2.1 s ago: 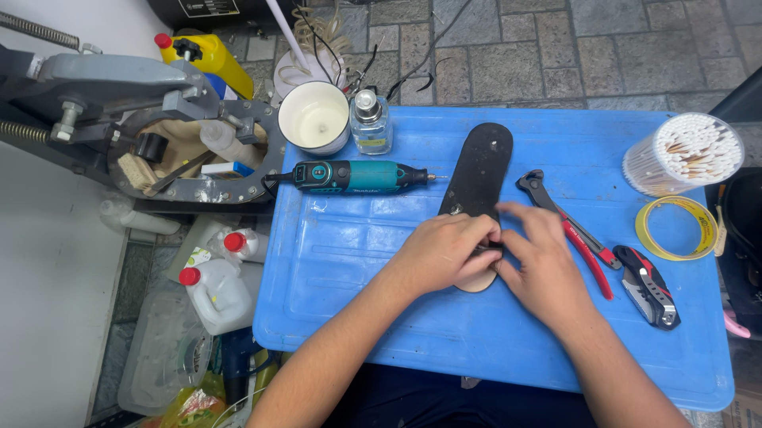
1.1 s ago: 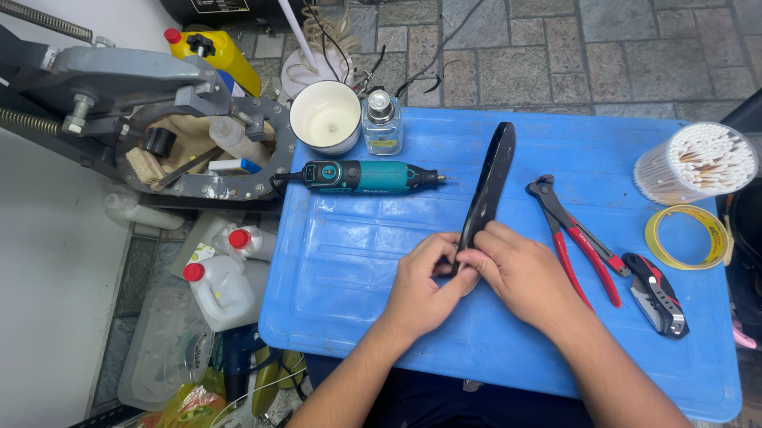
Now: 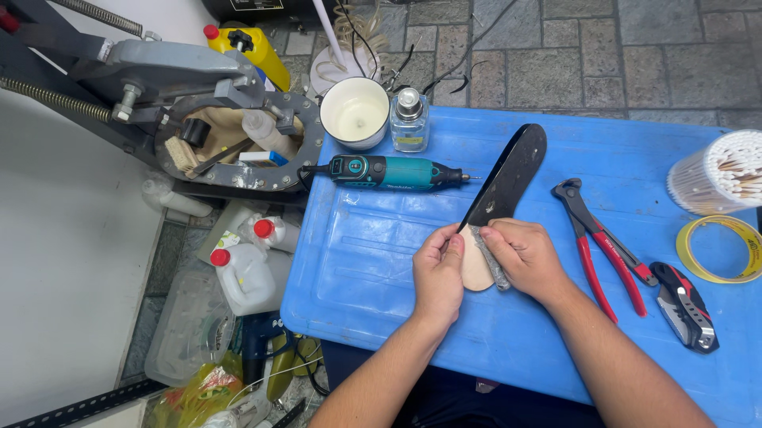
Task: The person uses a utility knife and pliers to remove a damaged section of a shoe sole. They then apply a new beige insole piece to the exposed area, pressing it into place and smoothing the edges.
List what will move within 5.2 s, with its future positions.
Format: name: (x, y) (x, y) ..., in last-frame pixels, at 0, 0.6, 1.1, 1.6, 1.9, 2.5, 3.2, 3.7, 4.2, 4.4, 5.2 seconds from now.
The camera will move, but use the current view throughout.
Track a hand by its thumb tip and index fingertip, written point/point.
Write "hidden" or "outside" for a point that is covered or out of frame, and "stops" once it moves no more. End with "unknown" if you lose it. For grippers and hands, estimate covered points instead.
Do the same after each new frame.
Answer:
black shoe sole with beige layer: (498, 204) (509, 207) (509, 214) (512, 208) (511, 203) (520, 200) (506, 200) (503, 223) (509, 231) (511, 229) (506, 211)
left hand: (458, 234)/(468, 224) (479, 239)/(481, 234) (447, 226)/(476, 236) (470, 235)/(481, 221) (475, 230)/(483, 217) (468, 214)/(484, 216) (457, 221)/(467, 223) (490, 282)/(502, 247) (508, 290)/(507, 262) (509, 274)/(505, 258) (572, 266)/(529, 253)
right hand: (484, 231)/(489, 242) (468, 262)/(502, 253) (459, 266)/(497, 263) (474, 241)/(489, 256) (479, 232)/(478, 249) (488, 225)/(482, 249) (475, 251)/(481, 248) (513, 281)/(513, 266) (513, 286)/(520, 274) (519, 277)/(546, 250) (511, 273)/(498, 281)

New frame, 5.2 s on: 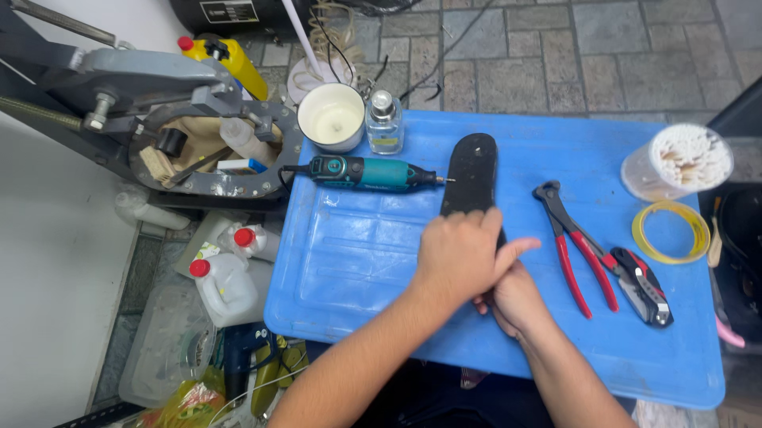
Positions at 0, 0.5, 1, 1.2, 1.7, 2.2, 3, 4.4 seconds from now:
black shoe sole with beige layer: (470, 202) (483, 200) (488, 200) (492, 200) (498, 209) (495, 208) (485, 210) (483, 208)
left hand: (529, 246)/(492, 238) (484, 179)/(470, 213) (485, 144)/(476, 173) (490, 140)/(481, 164) (516, 148)/(492, 173) (476, 243)/(473, 225) (469, 240)/(461, 225) (447, 227)/(452, 224)
right hand: (481, 262)/(470, 271) (457, 257)/(456, 278) (467, 252)/(475, 283) (473, 254)/(475, 281) (480, 262)/(484, 291) (495, 278)/(489, 313) (491, 244)/(501, 229) (457, 229)/(457, 239)

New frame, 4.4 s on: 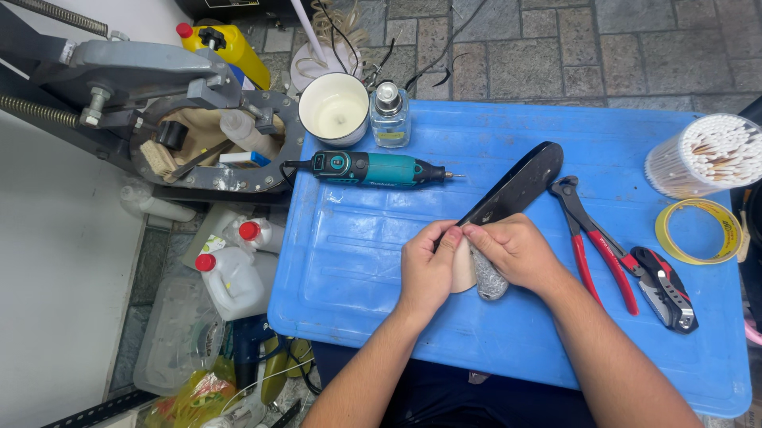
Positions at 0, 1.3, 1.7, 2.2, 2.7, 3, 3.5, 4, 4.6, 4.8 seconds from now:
black shoe sole with beige layer: (498, 209) (480, 215) (478, 217) (475, 220) (489, 181) (506, 191) (506, 200) stops
red-handled end-cutting pliers: (586, 234) (578, 226) (582, 230) (577, 240) (544, 262) (544, 265) (563, 239) (574, 236) (587, 233) (596, 234)
teal rotary tool: (377, 169) (377, 169) (377, 169) (377, 169) (377, 169) (377, 169) (377, 169) (373, 174) (235, 186) (260, 167)
left hand: (459, 229)/(464, 226) (439, 225)/(436, 215) (454, 244)/(423, 217) (448, 240)/(425, 222) (467, 229)/(467, 223) (499, 239)/(498, 226) (443, 212)/(436, 182) (376, 186)/(382, 153) (256, 201)/(235, 167) (273, 183)/(255, 150)
right hand: (469, 232)/(468, 241) (560, 239)/(586, 219) (572, 232)/(591, 235) (586, 233)/(587, 235) (547, 279)/(543, 252) (555, 276)/(538, 246) (580, 261)/(571, 223) (589, 256)/(573, 219) (587, 245)/(578, 210) (592, 236)/(588, 213)

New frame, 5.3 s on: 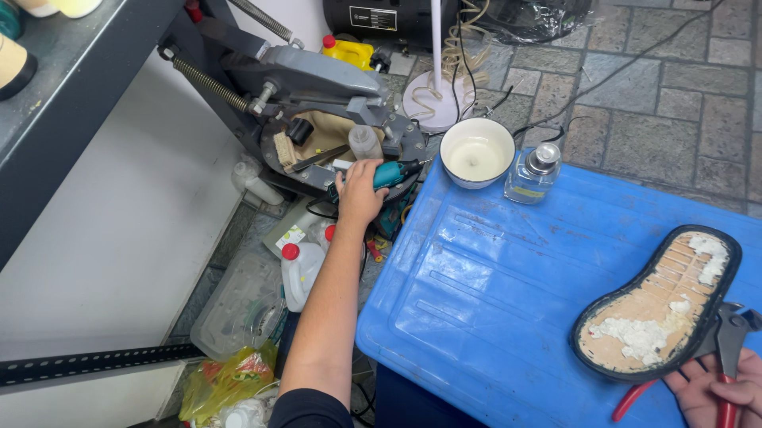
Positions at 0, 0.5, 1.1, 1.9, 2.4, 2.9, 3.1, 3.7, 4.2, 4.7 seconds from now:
black shoe sole with beige layer: (656, 304) (656, 304) (643, 268) (638, 254) (641, 260) (648, 265) (636, 279) (620, 293) (617, 296) (612, 293)
red-handled end-cutting pliers: (712, 360) (671, 355) (693, 367) (656, 325) (634, 318) (654, 340) (638, 336) (627, 330) (616, 327) (603, 322)
left hand: (385, 192)/(380, 160) (557, 328)/(555, 284) (602, 291)/(604, 271) (610, 291)/(623, 269) (604, 295)/(624, 275) (618, 299)/(622, 282) (601, 286)/(598, 274) (556, 266)/(567, 274) (555, 271)/(560, 271) (587, 270)/(570, 279)
right hand: (716, 381)/(692, 325) (674, 359)/(691, 344) (694, 391)/(694, 346) (642, 359)/(632, 352) (632, 371)/(621, 359) (633, 347)/(660, 322) (616, 342)/(632, 339) (602, 341)/(631, 340) (596, 339)/(628, 341) (586, 334)/(622, 335)

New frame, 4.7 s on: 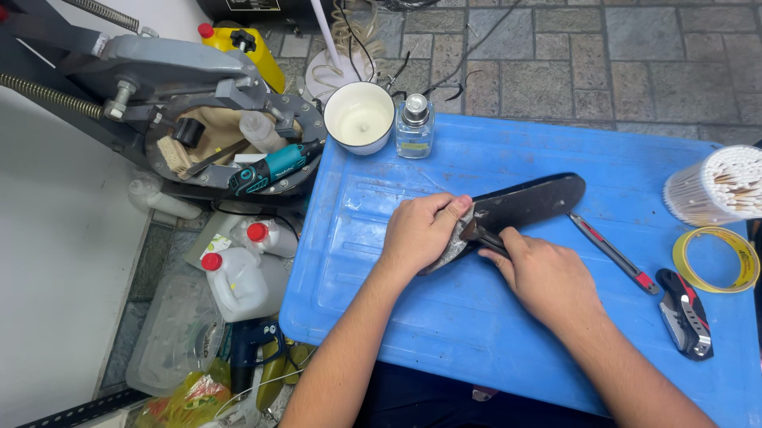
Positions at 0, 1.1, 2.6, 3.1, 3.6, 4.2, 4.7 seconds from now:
black shoe sole with beige layer: (498, 216) (504, 218) (504, 229) (530, 221) (521, 215) (521, 223) (513, 223)
red-handled end-cutting pliers: (495, 244) (512, 250) (628, 258) stops
left hand: (468, 199)/(463, 212) (464, 203)/(468, 218) (499, 256)/(497, 244) (537, 260)/(532, 232) (541, 228)/(528, 224) (533, 234)/(528, 216) (527, 227)/(511, 223)
right hand: (483, 257)/(512, 251) (508, 265)/(514, 246) (572, 269)/(568, 232) (549, 265)/(541, 241) (552, 254)/(543, 232) (536, 266)/(531, 244) (528, 268)/(519, 249)

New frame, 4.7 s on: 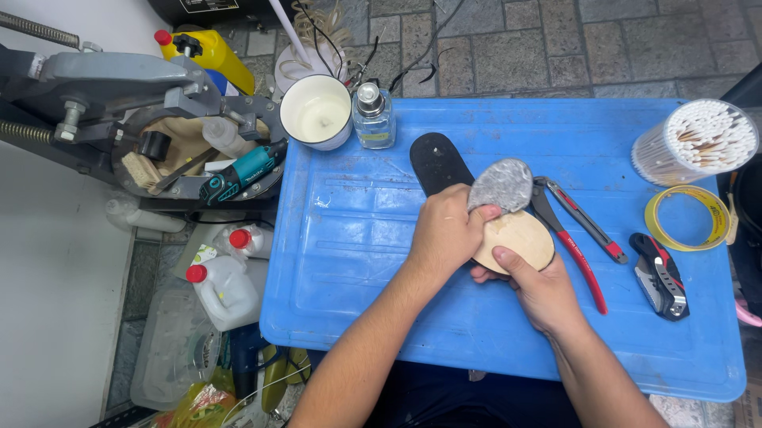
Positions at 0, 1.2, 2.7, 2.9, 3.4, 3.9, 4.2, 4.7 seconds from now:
black shoe sole with beige layer: (482, 204) (475, 218) stops
left hand: (496, 208)/(481, 205) (487, 247)/(492, 238) (495, 229)/(482, 220) (491, 220)/(481, 212) (482, 241)/(486, 228) (479, 228)/(478, 221) (474, 230)/(474, 214) (490, 241)/(497, 227)
right hand: (501, 249)/(492, 230) (509, 252)/(500, 240) (501, 251)/(493, 242) stops

